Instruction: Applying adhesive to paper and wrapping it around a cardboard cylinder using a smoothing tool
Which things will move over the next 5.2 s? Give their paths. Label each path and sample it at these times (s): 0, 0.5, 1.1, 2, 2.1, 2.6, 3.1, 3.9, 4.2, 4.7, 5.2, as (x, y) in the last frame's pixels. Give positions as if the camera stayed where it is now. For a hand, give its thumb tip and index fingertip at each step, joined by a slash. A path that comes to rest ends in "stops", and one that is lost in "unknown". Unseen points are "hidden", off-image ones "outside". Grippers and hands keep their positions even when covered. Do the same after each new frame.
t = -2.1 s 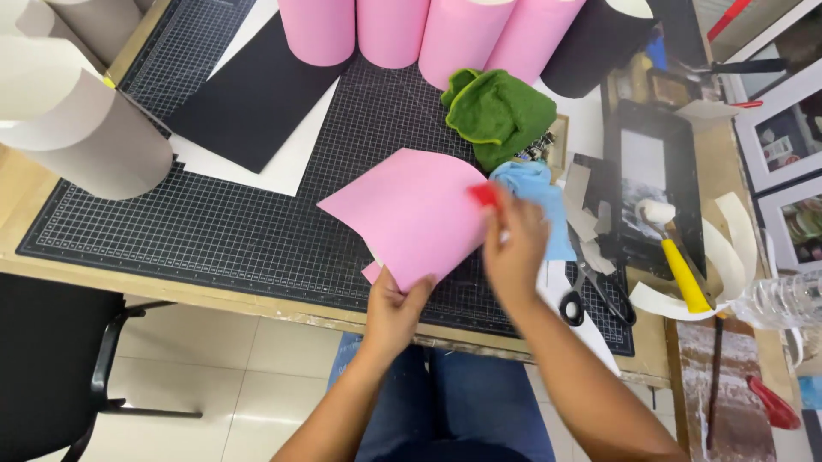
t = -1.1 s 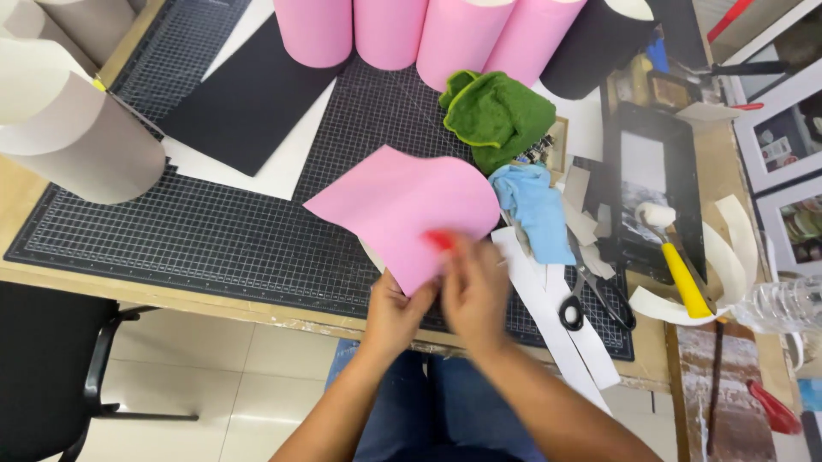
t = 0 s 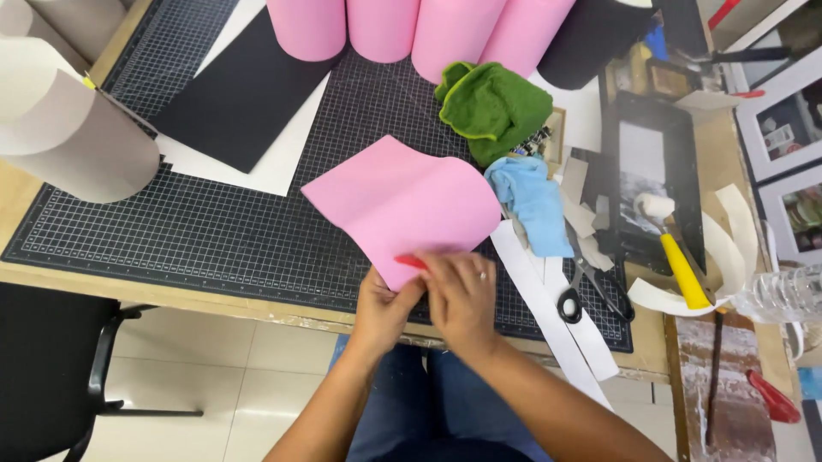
pink paper sheet: (403, 207) (402, 212) (402, 220) (405, 219) (409, 221) (410, 224) (415, 224) (406, 214) stops
red plastic smoothing tool: (412, 262) (467, 260) (445, 180) (397, 245) (387, 272) (380, 261) (383, 255) (415, 247) (394, 273) (475, 211) (461, 231)
left hand: (423, 283)/(413, 259) (407, 270)/(389, 249) (409, 283)/(395, 262) (405, 293)/(391, 266) (405, 292)/(391, 269) (409, 298)/(395, 276) (411, 310)/(400, 288) (416, 294)/(410, 270) (420, 291)/(413, 268) (422, 285)/(405, 250) (415, 276)/(394, 242)
right hand: (431, 266)/(428, 245) (489, 258)/(474, 250) (456, 181)/(447, 170) (422, 245)/(400, 237) (412, 265)/(392, 258) (404, 262)/(384, 251) (405, 258)/(386, 248) (432, 261)/(424, 239) (419, 275)/(407, 253) (466, 230)/(468, 210) (476, 240)/(464, 226)

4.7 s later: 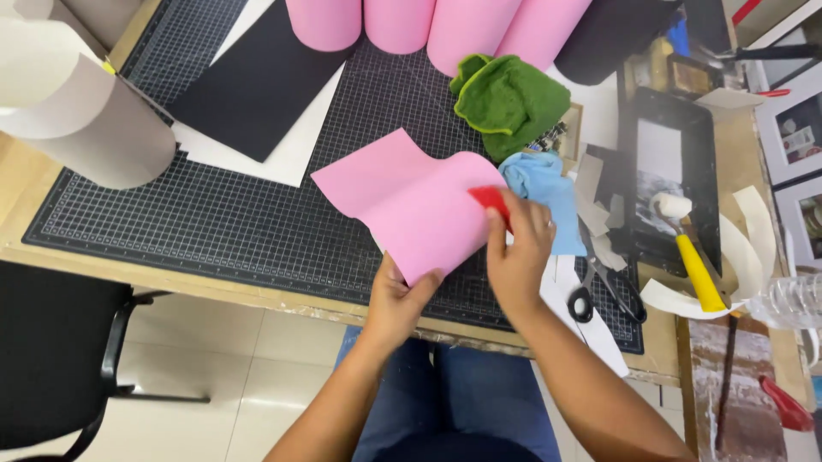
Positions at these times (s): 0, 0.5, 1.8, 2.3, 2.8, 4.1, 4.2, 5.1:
pink paper sheet: (414, 205) (417, 200) (411, 204) (409, 206) (407, 202) (399, 197) stops
red plastic smoothing tool: (491, 201) (475, 222) (475, 220) (464, 231) (500, 178) (459, 193) (457, 184) (459, 207)
left hand: (434, 276)/(417, 240) (427, 267)/(406, 232) (445, 272)/(431, 254) (444, 270)/(428, 251) (438, 270)/(421, 251) (420, 258)/(405, 239) (420, 256)/(403, 237) (428, 262)/(419, 248)
right hand: (480, 221)/(483, 201) (490, 232)/(479, 217) (482, 232)/(483, 215) (479, 230)/(482, 206) (504, 196)/(509, 172) (478, 201)/(462, 187) (475, 192)/(462, 174) (464, 223)/(466, 195)

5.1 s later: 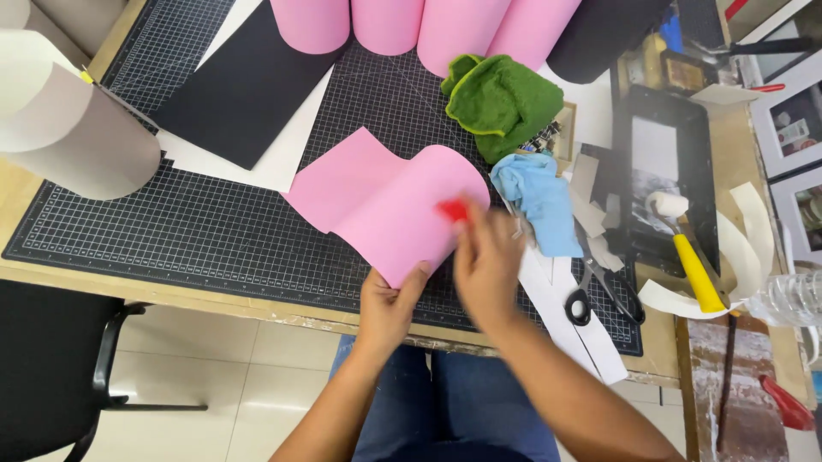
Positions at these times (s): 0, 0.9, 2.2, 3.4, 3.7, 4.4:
pink paper sheet: (390, 204) (396, 206) (406, 205) (407, 212) (398, 214) (427, 243)
red plastic smoothing tool: (453, 210) (423, 241) (524, 166) (430, 264) (408, 202) (434, 208)
left hand: (424, 266)/(414, 252) (432, 269)/(422, 253) (420, 272)/(407, 251) (417, 269)/(403, 249) (414, 272)/(399, 252) (416, 326)/(413, 299)
right hand: (459, 227)/(460, 198) (444, 247)/(441, 218) (521, 176)/(525, 144) (455, 259)/(436, 252) (427, 205)/(411, 198) (448, 214)/(434, 199)

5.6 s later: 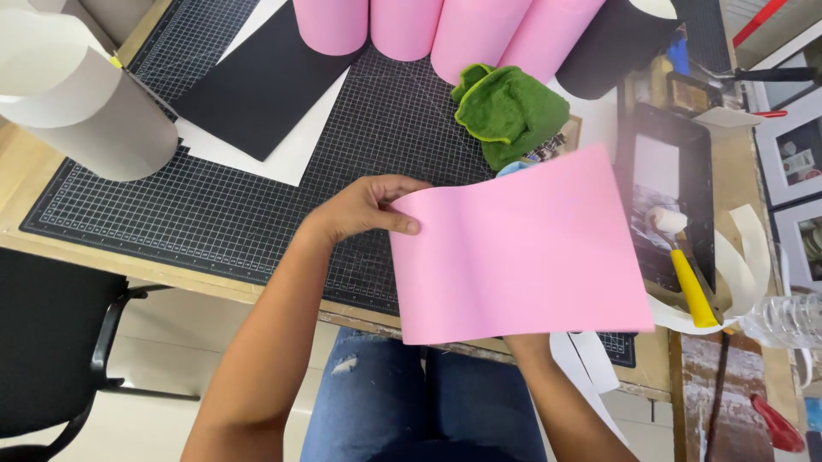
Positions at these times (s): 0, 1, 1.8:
pink paper sheet: (520, 254) (409, 196) (422, 199)
grey cardboard cylinder: hidden (446, 261) (465, 258)
left hand: (421, 237)/(428, 193) (400, 261)/(414, 265) (420, 243)/(416, 232)
right hand: (471, 280)/(478, 251) (470, 270)/(498, 218) (488, 206)/(481, 196)

